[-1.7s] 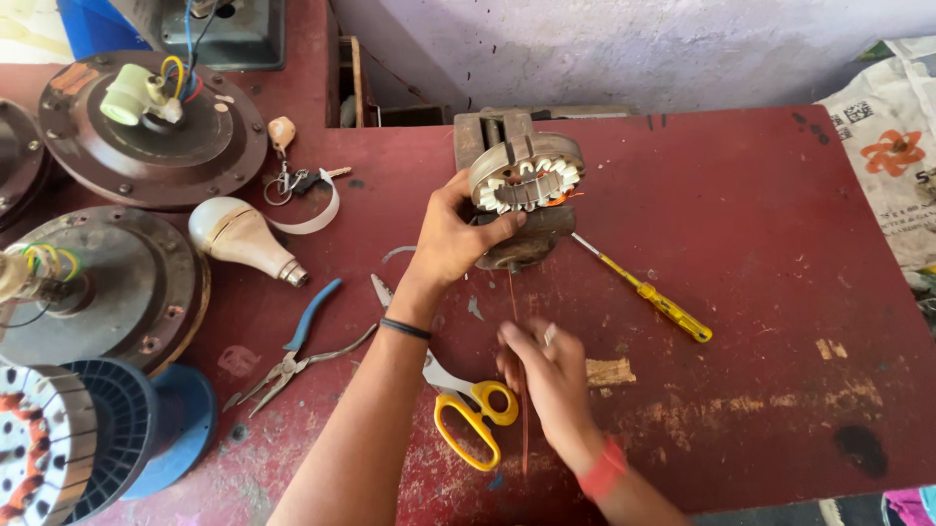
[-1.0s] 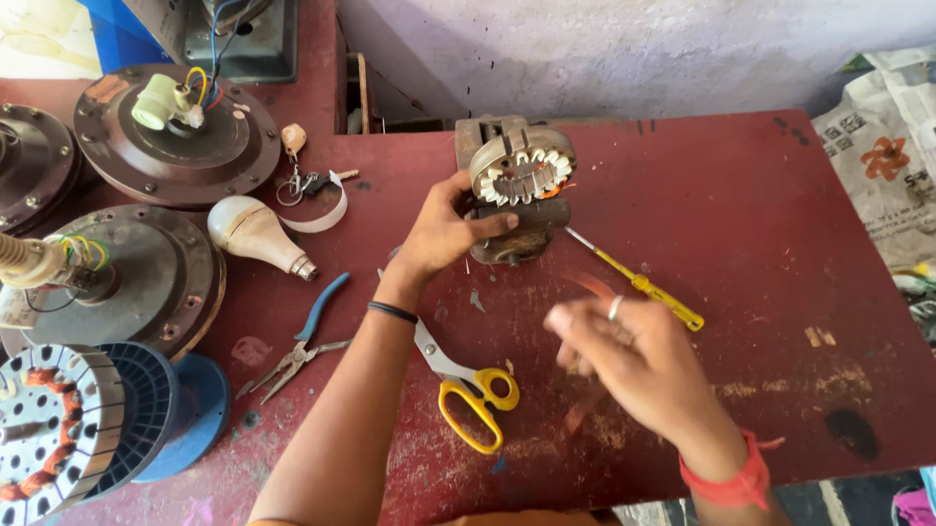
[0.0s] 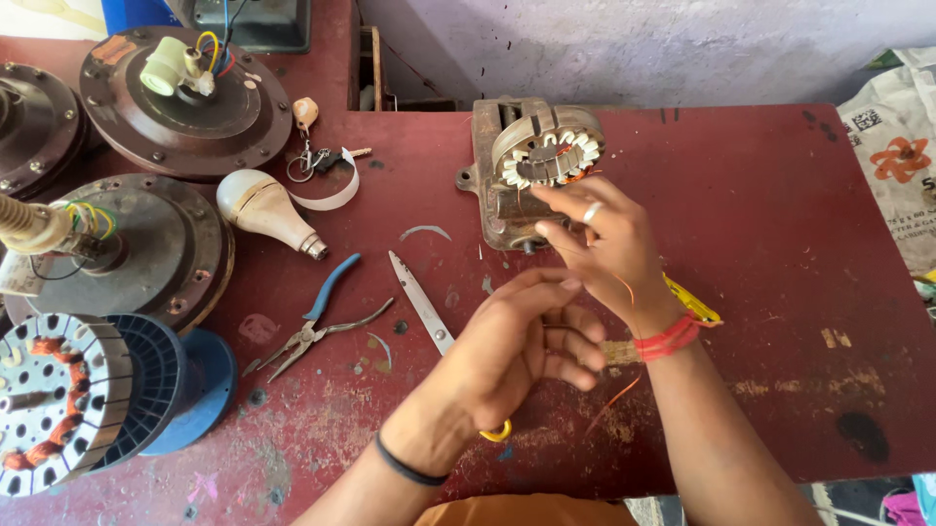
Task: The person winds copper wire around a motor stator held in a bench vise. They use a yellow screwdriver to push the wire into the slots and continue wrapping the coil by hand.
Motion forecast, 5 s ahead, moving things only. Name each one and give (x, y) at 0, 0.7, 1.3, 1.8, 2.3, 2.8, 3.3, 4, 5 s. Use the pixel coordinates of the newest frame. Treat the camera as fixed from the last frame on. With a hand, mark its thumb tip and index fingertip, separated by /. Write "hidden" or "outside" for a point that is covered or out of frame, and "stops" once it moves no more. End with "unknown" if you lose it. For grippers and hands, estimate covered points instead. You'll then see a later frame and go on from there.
thin copper wire: (629, 292) (532, 240) (518, 219) (526, 204) (524, 192) (527, 184) (526, 188) (528, 189) (508, 220)
left hand: (570, 279)/(595, 290) (547, 280)/(568, 305) (515, 201)/(521, 230) (515, 194)/(521, 228) (507, 185)/(525, 227) (510, 184)/(530, 228) (515, 189)/(535, 232) (521, 193)/(539, 236) (518, 221)/(499, 231)
right hand: (542, 227)/(536, 191) (520, 226)/(520, 204) (547, 199)/(550, 193) (551, 195)/(564, 182) (541, 196)/(556, 187) (540, 195)/(561, 168) (537, 201)/(543, 155) (538, 190)/(535, 150) (536, 191)/(533, 155)

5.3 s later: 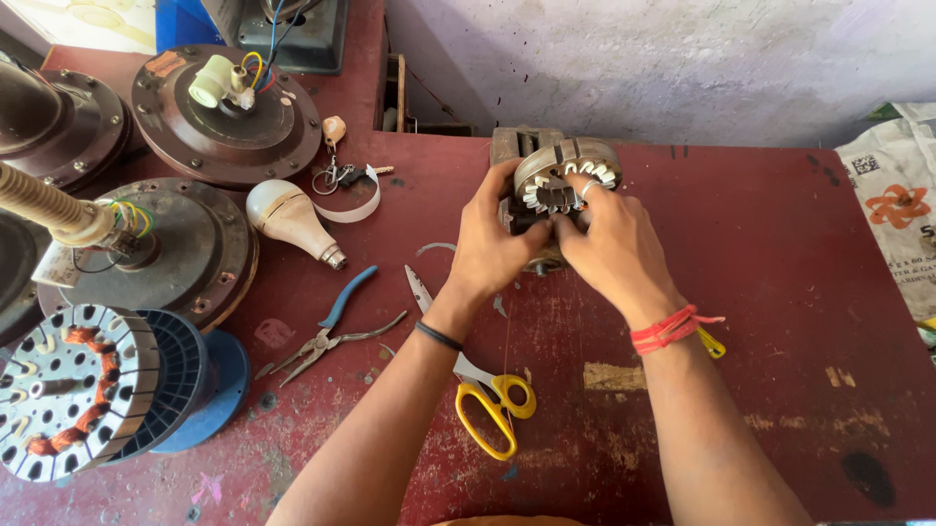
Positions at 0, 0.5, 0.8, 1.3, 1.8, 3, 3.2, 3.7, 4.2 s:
left hand: (547, 224)/(525, 162) (549, 215)/(544, 169) (553, 219)/(544, 173) (534, 219)/(539, 180) (505, 191)/(548, 184) (555, 218)/(553, 178) (548, 219)/(546, 179) (550, 224)/(548, 189) (554, 227)/(549, 196)
right hand: (559, 214)/(566, 175) (562, 225)/(566, 202) (563, 224)/(566, 197) (558, 224)/(564, 192) (559, 226)/(566, 197) (554, 235)/(563, 209) (553, 238)/(562, 212) (545, 265)/(554, 249) (524, 292)/(512, 290)

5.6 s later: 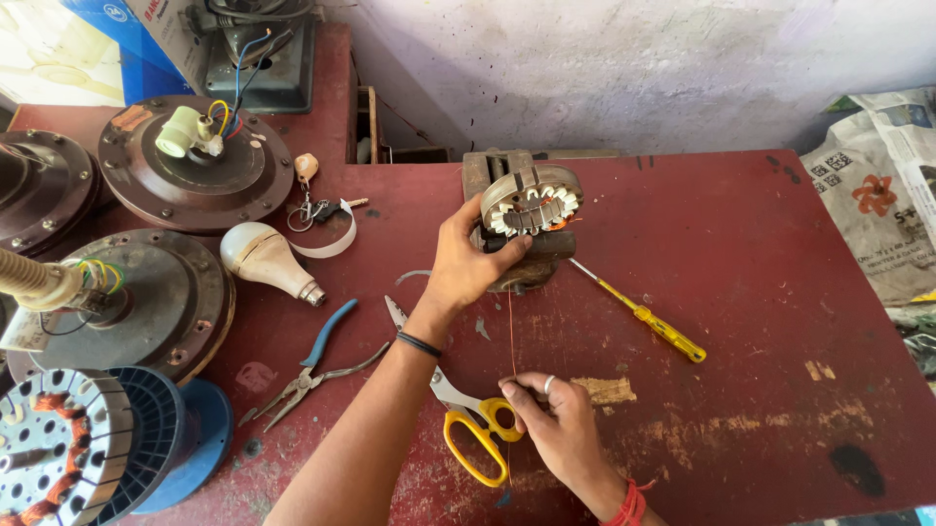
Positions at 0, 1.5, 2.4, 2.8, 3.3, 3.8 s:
left hand: (524, 238)/(515, 198) (517, 242)/(512, 204) (516, 242)/(509, 204) (515, 238)/(504, 193) (518, 249)/(493, 191) (500, 389)/(453, 333)
right hand: (509, 391)/(503, 387) (538, 236)/(559, 202) (531, 238)/(536, 184) (529, 239)/(532, 200) (529, 242)/(533, 202) (539, 234)/(552, 189)

